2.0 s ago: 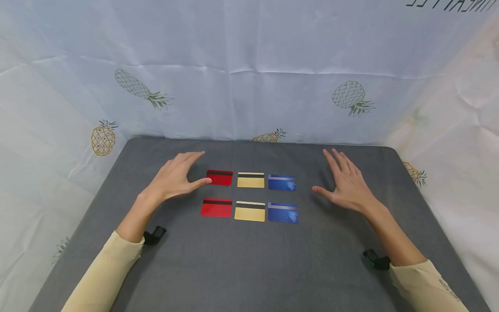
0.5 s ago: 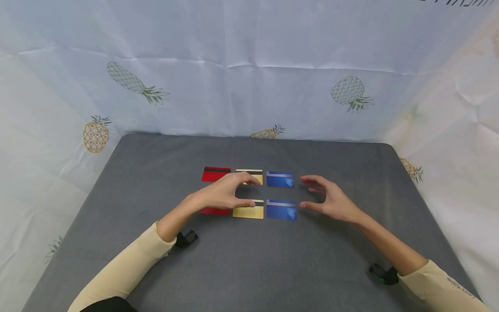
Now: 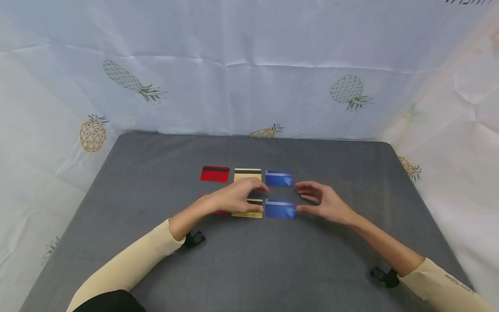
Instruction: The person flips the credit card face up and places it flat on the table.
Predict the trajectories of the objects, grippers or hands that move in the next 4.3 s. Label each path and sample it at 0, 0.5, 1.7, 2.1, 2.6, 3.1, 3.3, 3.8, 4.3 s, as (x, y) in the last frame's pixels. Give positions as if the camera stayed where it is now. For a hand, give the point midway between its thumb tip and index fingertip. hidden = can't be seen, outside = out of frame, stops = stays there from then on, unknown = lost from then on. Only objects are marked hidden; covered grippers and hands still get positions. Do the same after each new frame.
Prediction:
blue credit card: (280, 209) (280, 209) (280, 208) (281, 209) (281, 208) (283, 206) (283, 205) (283, 201) (282, 199)
left hand: (266, 203) (270, 208) (268, 210) (270, 212) (271, 212) (272, 209) (272, 207) (273, 203) (273, 201)
right hand: (299, 199) (295, 204) (291, 210) (292, 210) (291, 210) (291, 209) (289, 207) (290, 204) (287, 203)

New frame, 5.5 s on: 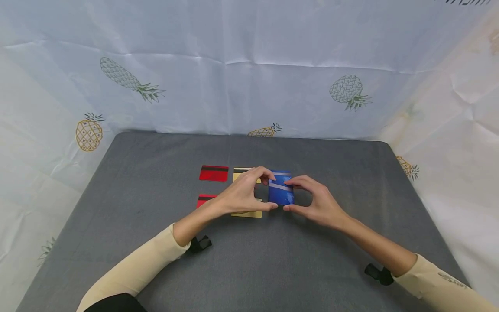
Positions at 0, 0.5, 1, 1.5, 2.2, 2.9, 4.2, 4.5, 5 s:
right hand: (286, 199) (282, 201) (281, 200) (286, 189) (283, 187) (280, 188) (283, 188) stops

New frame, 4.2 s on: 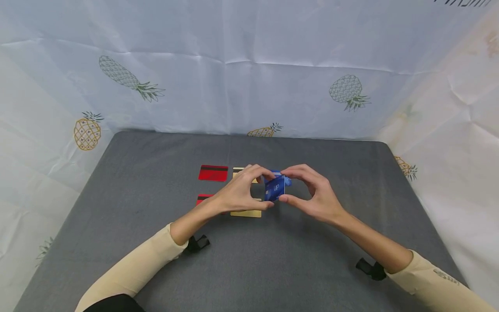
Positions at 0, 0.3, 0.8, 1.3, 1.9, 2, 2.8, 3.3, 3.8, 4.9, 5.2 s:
blue credit card: (275, 188) (275, 187) (277, 187) (277, 186) (279, 187) (279, 187) (280, 192) (280, 199) (280, 205) stops
left hand: (274, 193) (272, 192) (270, 192) (269, 191) (266, 191) (266, 192) (265, 196) (267, 202) (268, 208) stops
right hand: (283, 188) (284, 187) (286, 188) (287, 187) (291, 189) (292, 189) (295, 195) (296, 202) (294, 208) stops

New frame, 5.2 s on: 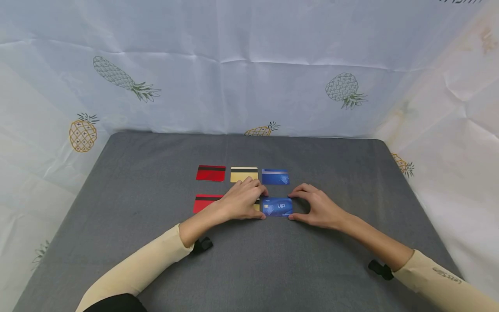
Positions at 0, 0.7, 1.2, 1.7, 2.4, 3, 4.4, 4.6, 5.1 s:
blue credit card: (278, 207) (267, 205) stops
gold credit card: (257, 206) (257, 206) (257, 206) (257, 206) (241, 206) (238, 203) (241, 194) stops
left hand: (267, 209) (257, 209) (244, 205) (233, 208) (232, 208) (231, 207) (232, 198) (232, 197) (235, 194)
right hand: (290, 209) (277, 207) (267, 207) (260, 208) (256, 210) (255, 204) (253, 197) stops

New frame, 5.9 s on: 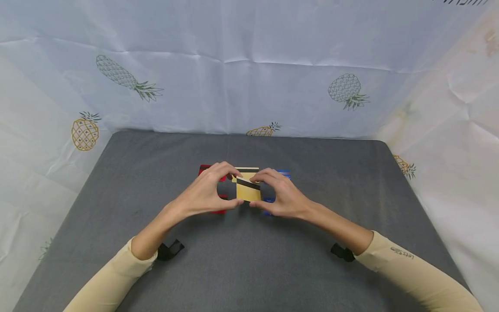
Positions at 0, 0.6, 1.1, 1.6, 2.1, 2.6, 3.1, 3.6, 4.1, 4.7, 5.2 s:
gold credit card: (249, 190) (247, 188) (243, 188) (240, 185) (240, 185) (239, 185) (241, 184) stops
right hand: (250, 195) (250, 195) (254, 185) (252, 181) (248, 184) (245, 186) (245, 184) (246, 186) stops

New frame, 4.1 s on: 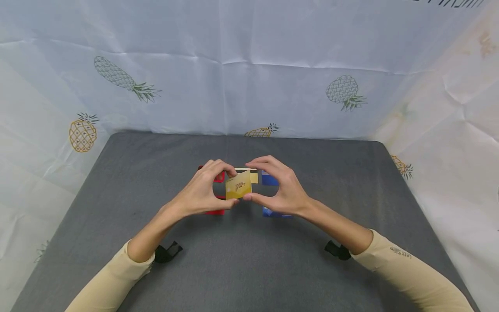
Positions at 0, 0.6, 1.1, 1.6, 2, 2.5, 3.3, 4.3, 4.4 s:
gold credit card: (239, 185) (241, 185) (241, 185) (241, 184) (240, 186) (241, 189) (241, 190) (243, 200) (243, 202)
left hand: (235, 191) (234, 189) (232, 189) (228, 188) (227, 190) (225, 191) (224, 194) (228, 204) (229, 205)
right hand: (245, 185) (246, 185) (247, 187) (249, 186) (250, 187) (251, 191) (256, 193) (256, 203) (256, 204)

